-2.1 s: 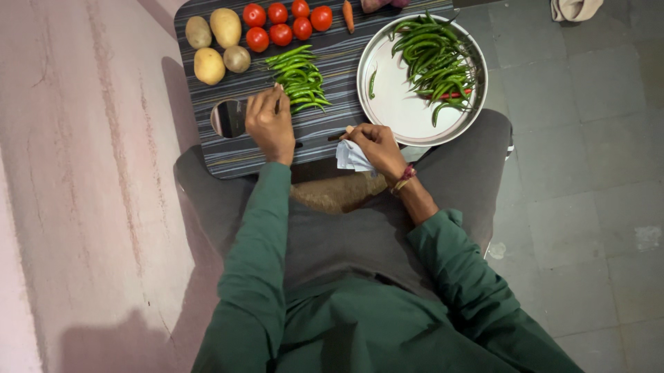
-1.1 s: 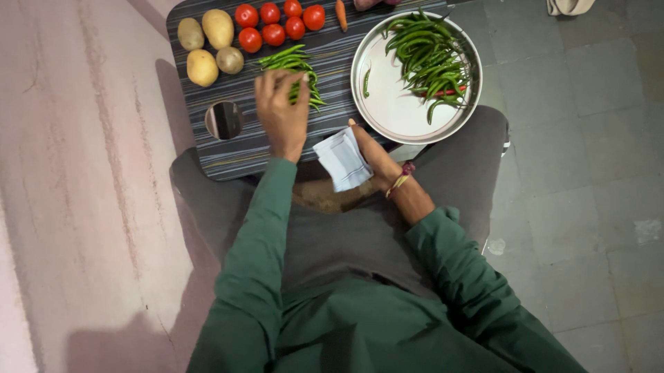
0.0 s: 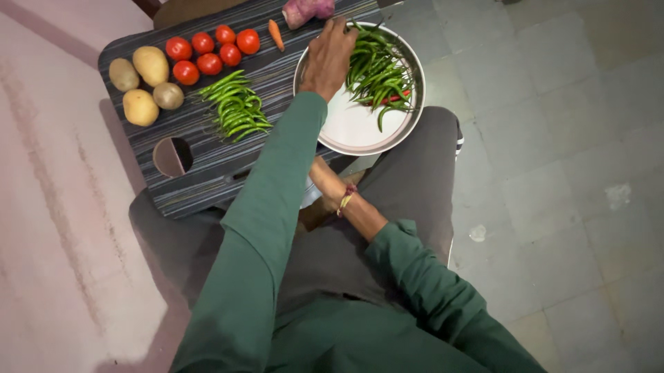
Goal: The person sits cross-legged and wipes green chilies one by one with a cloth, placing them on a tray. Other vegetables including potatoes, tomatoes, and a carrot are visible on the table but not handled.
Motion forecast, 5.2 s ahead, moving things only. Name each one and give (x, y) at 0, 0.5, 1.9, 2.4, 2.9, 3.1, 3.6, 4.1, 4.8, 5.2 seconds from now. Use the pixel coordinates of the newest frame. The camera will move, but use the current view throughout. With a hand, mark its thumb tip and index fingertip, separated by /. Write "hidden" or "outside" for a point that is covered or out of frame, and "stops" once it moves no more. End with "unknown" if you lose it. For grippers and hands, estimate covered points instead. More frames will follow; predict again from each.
light blue cloth: (311, 193) (313, 192) (268, 173) (276, 185) (288, 162) (278, 177) (282, 169) (285, 165) (265, 174) (282, 158)
green chili: hidden (365, 34) hidden hidden hidden (253, 174) (258, 169) (264, 172) (263, 152) (281, 180)
left hand: (342, 49)/(353, 30) (344, 51)/(353, 42) (270, 183)/(269, 177) (254, 181)/(250, 180) (241, 181)/(236, 175) (255, 183)/(248, 179) (248, 184)/(241, 186) (260, 182)/(256, 178) (272, 186)/(278, 187) (279, 183)/(287, 188)
right hand: (301, 153)/(293, 149) (299, 154)/(288, 155) (275, 178)/(269, 171) (270, 183)/(267, 168) (288, 161)/(288, 152) (276, 177)/(274, 164) (277, 169)/(277, 157) (283, 164)/(286, 157) (267, 188)/(262, 176) (281, 167)/(281, 154)

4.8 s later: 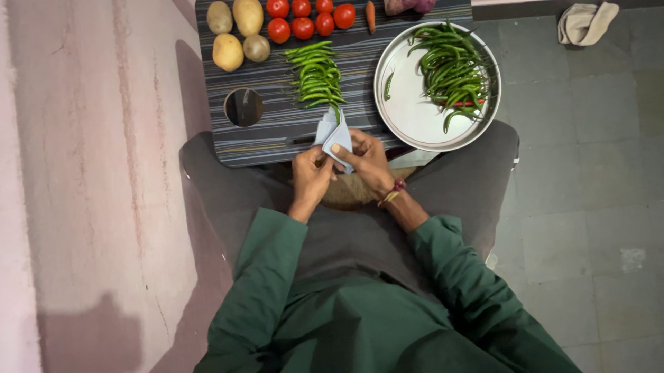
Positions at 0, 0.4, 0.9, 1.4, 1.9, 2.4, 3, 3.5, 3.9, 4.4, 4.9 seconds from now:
light blue cloth: (335, 138) (354, 126) (357, 122) (357, 124) (348, 130) (345, 134) (344, 134) (342, 135) (364, 119) (355, 124) (344, 135)
green chili: (336, 118) (347, 147) (349, 145) (349, 146) (342, 144) (342, 131) (342, 115) (339, 117) (346, 142) (345, 146) (344, 123)
right hand: (334, 150)/(331, 139) (353, 134)/(354, 122) (353, 130)/(357, 121) (354, 134)/(358, 123) (345, 138)/(348, 129) (342, 143)/(344, 136) (343, 146)/(342, 132) (341, 149)/(341, 130) (359, 126)/(364, 117) (350, 133)/(353, 123) (339, 145)/(341, 137)

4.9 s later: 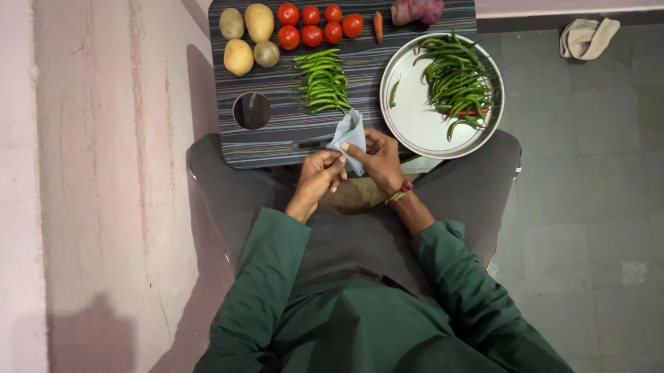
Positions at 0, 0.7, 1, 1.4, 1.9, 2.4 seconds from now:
green chili: (350, 126) (347, 150) (346, 147) (345, 144) (346, 150) (347, 132)
right hand: (345, 147)/(347, 140) (356, 137)/(352, 137) (346, 148)/(347, 137) (355, 139)/(355, 129) (351, 139)/(353, 133) (340, 151)/(339, 145)

